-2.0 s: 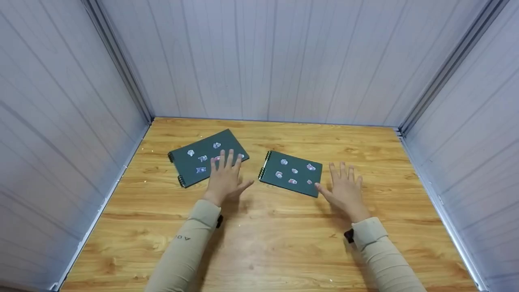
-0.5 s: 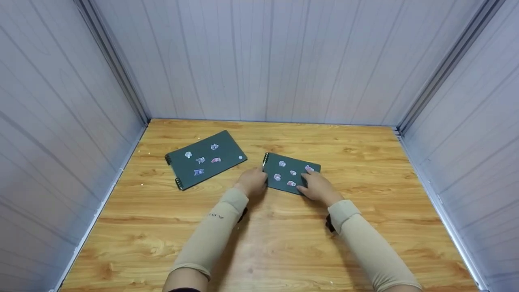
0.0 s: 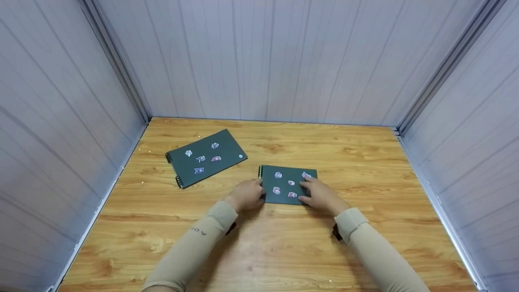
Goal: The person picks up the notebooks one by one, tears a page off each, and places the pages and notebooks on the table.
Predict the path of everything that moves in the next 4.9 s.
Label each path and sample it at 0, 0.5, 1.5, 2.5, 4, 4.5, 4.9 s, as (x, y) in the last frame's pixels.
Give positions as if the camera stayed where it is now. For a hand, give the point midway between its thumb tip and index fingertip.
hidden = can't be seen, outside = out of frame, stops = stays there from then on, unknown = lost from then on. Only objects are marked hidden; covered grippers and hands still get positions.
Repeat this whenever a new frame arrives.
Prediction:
small green spiral notebook with stickers: (288, 185) (289, 197) (291, 197) (292, 196) (285, 197) (274, 195) (278, 196)
left hand: (260, 196) (263, 210) (274, 200) (280, 201) (257, 182) (224, 176) (219, 195)
right hand: (296, 188) (299, 201) (313, 191) (313, 187) (290, 198) (297, 199) (306, 200)

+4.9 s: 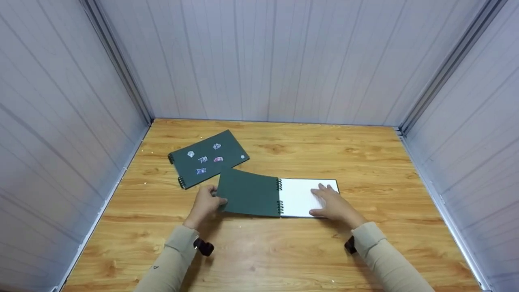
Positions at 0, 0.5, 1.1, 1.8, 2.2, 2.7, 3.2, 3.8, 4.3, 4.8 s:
left hand: (222, 196) (223, 204) (262, 191) (274, 193) stops
right hand: (308, 200) (313, 202) (321, 189) (322, 191) (322, 191) (323, 185) (328, 187) (335, 190) (332, 195) (334, 199)

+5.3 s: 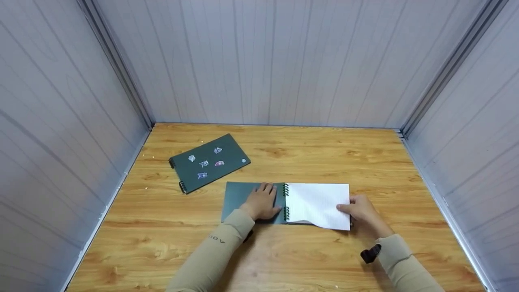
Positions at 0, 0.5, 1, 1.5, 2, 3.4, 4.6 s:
white notebook page: (319, 205) (320, 201) (318, 206) (317, 212) (320, 221) (339, 222) (325, 163)
right hand: (338, 208) (336, 200) (334, 212) (330, 219) (336, 226) (358, 227) (348, 165)

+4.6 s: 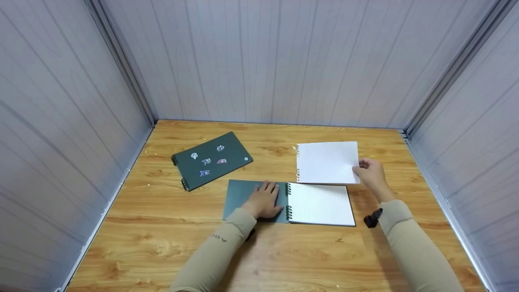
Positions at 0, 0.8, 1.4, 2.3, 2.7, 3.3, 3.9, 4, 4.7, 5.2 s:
small green spiral notebook with stickers: hidden (289, 203) (289, 202) (289, 202) (289, 203) (289, 203) (289, 202) (289, 202) (297, 200) (312, 198)
white notebook page: (328, 163) (314, 167) stops
right hand: (351, 165) (337, 166) (340, 160) (326, 204) (325, 210) (325, 210) (326, 210) (325, 210) (323, 210) (324, 205)

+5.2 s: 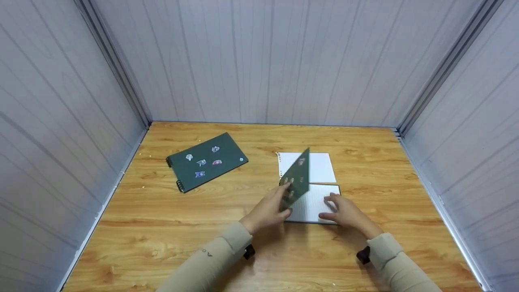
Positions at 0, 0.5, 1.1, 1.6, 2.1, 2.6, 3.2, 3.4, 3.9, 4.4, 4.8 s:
small green spiral notebook with stickers: (307, 197) (314, 198) (314, 203) (317, 202) (337, 203) (357, 205) (373, 206) stops
large green spiral notebook with stickers: (207, 161) (207, 161) (207, 161) (207, 161) (207, 161) (207, 161) (207, 161) (208, 160) (207, 161) (209, 163) (214, 170)
left hand: (288, 195) (301, 205) (288, 213) (292, 214) (272, 199) (234, 174) (212, 165) (208, 164) (205, 166) (207, 170) (211, 179)
right hand: (319, 205) (336, 183) (338, 200) (315, 197) (328, 201) (350, 203) (365, 204) (360, 199) (329, 184) (306, 180) (293, 183)

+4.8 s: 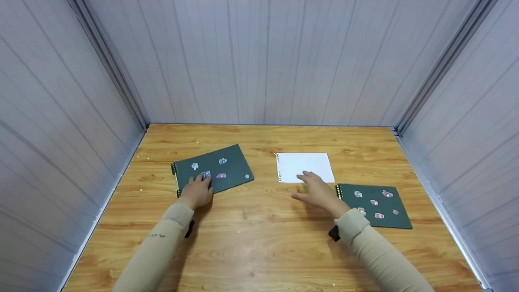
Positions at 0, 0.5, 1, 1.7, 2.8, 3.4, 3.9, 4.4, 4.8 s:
large green spiral notebook with stickers: (212, 171) (222, 182) (236, 195) (247, 204) (248, 203) (247, 199) (245, 199) (242, 200) (239, 201)
left hand: (209, 181) (216, 193) (230, 205) (239, 212) (239, 213) (245, 212) (236, 200) (220, 191) (207, 191)
right hand: (292, 184) (274, 190) (260, 200) (266, 213) (277, 193) (276, 182) (273, 171) (258, 201) (258, 212)

